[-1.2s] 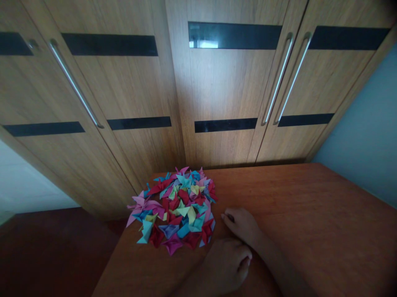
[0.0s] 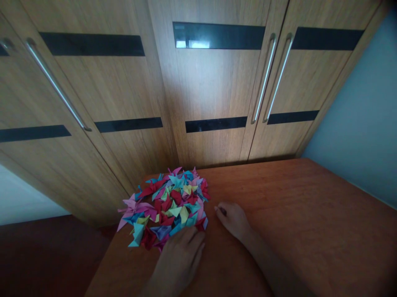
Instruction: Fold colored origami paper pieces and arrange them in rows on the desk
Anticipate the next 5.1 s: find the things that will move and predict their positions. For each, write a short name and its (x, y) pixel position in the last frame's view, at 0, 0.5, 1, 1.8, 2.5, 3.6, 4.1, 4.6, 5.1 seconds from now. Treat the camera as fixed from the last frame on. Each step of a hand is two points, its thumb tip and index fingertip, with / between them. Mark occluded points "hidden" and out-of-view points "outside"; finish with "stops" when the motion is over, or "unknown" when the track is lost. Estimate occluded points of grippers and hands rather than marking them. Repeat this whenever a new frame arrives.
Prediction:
red origami crane: (200, 224) (201, 227) (201, 226) hidden hidden (217, 171) stops
red origami crane: (205, 190) (205, 190) (205, 190) (205, 190) (205, 190) (210, 195) (221, 191) (231, 195) (231, 169)
left hand: (199, 244)/(206, 241) (197, 245)/(204, 245) (195, 241)/(203, 242) (218, 171)/(219, 173) (220, 173)/(221, 173) (206, 185)/(207, 187) (213, 189)/(216, 189) (223, 197)/(225, 194) (229, 171)/(230, 173)
right hand: (217, 208)/(220, 216) (217, 208)/(220, 216) (217, 209)/(220, 217) (217, 205)/(220, 214) (217, 205)/(219, 213) (217, 205)/(220, 214) (227, 192)/(225, 191) (235, 189)/(232, 193) (227, 199)/(224, 190)

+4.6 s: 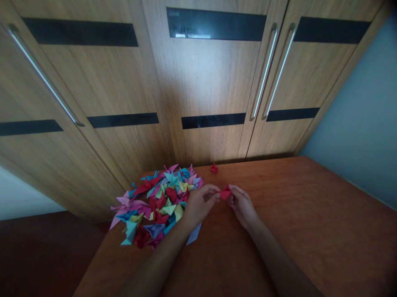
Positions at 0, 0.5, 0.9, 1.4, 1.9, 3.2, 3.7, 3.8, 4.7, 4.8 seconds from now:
red origami crane: (225, 194) (228, 167) (228, 167) (227, 167) (226, 166) stops
light green origami crane: (169, 209) (169, 209) (169, 209) (169, 209) (169, 209) (171, 207) (198, 210) (202, 211) (223, 183) (227, 172)
left hand: (219, 196)/(221, 193) (226, 168)/(227, 171) (228, 173)/(225, 169) (227, 171)/(226, 170) (225, 169)/(224, 169) (169, 212)/(168, 201) (194, 216)/(196, 205) (200, 217)/(203, 207) (216, 189)/(220, 189) (222, 177)/(225, 178)
right hand: (231, 187)/(228, 191) (223, 197)/(220, 188) (223, 198)/(219, 191) (223, 198)/(218, 195) (222, 198)/(218, 193) (212, 212)/(209, 213) (209, 206)/(203, 205) (210, 207)/(205, 209) (230, 189)/(227, 193) (229, 191)/(226, 195)

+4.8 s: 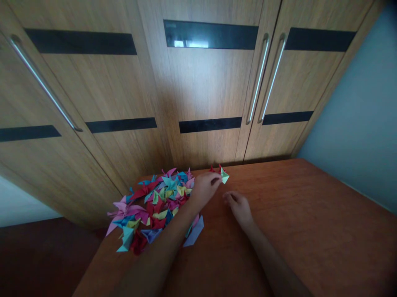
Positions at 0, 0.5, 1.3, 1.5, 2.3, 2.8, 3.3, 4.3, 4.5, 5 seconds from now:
light green origami crane: (224, 176) (227, 173) (230, 169) stops
red origami crane: (184, 207) (184, 207) (184, 207) (184, 207) (184, 207) (184, 207) (185, 205) (219, 198) (224, 187) hidden
left hand: (219, 181)/(222, 182) (232, 169)/(234, 171) (230, 193)/(232, 196) (219, 242)/(224, 248) (180, 227)/(180, 212) (178, 216)/(188, 210) (175, 203)/(179, 202) (213, 204)/(215, 202) (221, 191)/(223, 190) unknown
right hand: (226, 194)/(224, 198) (222, 200)/(220, 204) (225, 199)/(222, 202) (226, 193)/(223, 194) (223, 195)/(220, 197) (214, 219)/(207, 215) (204, 219)/(200, 214) (223, 190)/(221, 195) (225, 189)/(223, 196) (225, 198)/(224, 201)

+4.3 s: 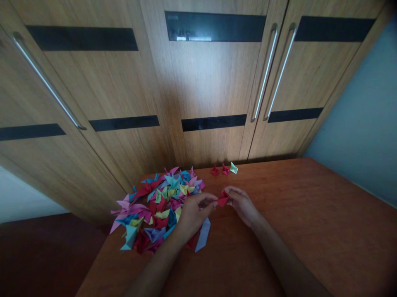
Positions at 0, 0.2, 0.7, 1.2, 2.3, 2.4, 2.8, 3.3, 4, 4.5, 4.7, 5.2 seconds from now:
red origami crane: (223, 199) (228, 187) hidden hidden (243, 168) stops
red origami crane: (192, 241) (192, 241) (192, 241) (192, 241) (192, 241) (192, 241) (192, 241) (192, 241) (192, 241) (192, 241) (192, 241) (183, 240)
left hand: (216, 204)/(218, 202) (224, 191)/(227, 190) unknown

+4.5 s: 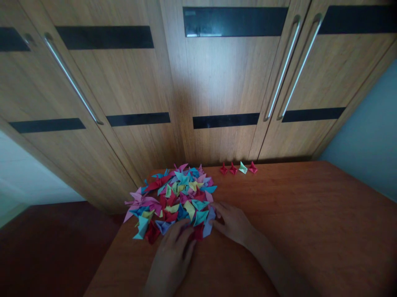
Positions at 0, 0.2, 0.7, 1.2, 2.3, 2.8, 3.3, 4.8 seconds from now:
red origami crane: (198, 233) (198, 233) (193, 233) (213, 210) (226, 199) (234, 196) (269, 172) (261, 167)
left hand: (190, 240)/(195, 230) (189, 240)/(192, 234) (184, 233)/(187, 231) (208, 207)/(210, 207) (218, 206)/(222, 204) (224, 200)/(231, 197) (214, 215)/(221, 214) (171, 198)/(169, 188)
right hand: (213, 223)/(209, 208) (213, 222)/(209, 208) (215, 214)/(211, 207) (217, 206)/(217, 209) (233, 190)/(229, 191) (238, 194)/(236, 194) (273, 175)/(275, 178) (247, 190)/(246, 191)

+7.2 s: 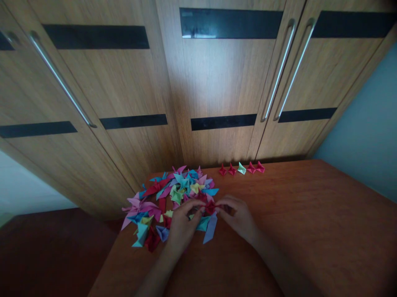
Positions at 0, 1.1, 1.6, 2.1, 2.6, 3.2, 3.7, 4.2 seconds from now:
red origami crane: (210, 208) (270, 167) stops
light green origami crane: (177, 196) (177, 196) (177, 196) (177, 196) (176, 198) (174, 194) (200, 201) (213, 212)
left hand: (203, 208)/(206, 205) (210, 217)/(216, 215) (209, 217)/(217, 215) (193, 206)/(199, 202) (169, 197)/(177, 189) (168, 195)/(170, 191) (191, 202)/(192, 203) (206, 213)/(208, 213)
right hand: (217, 209)/(215, 208) (271, 171)/(275, 172) (271, 172)/(276, 173) (274, 177)/(274, 179) (260, 183)/(259, 185) (261, 184)/(261, 185) (229, 200)/(227, 202) (219, 212)/(219, 214)

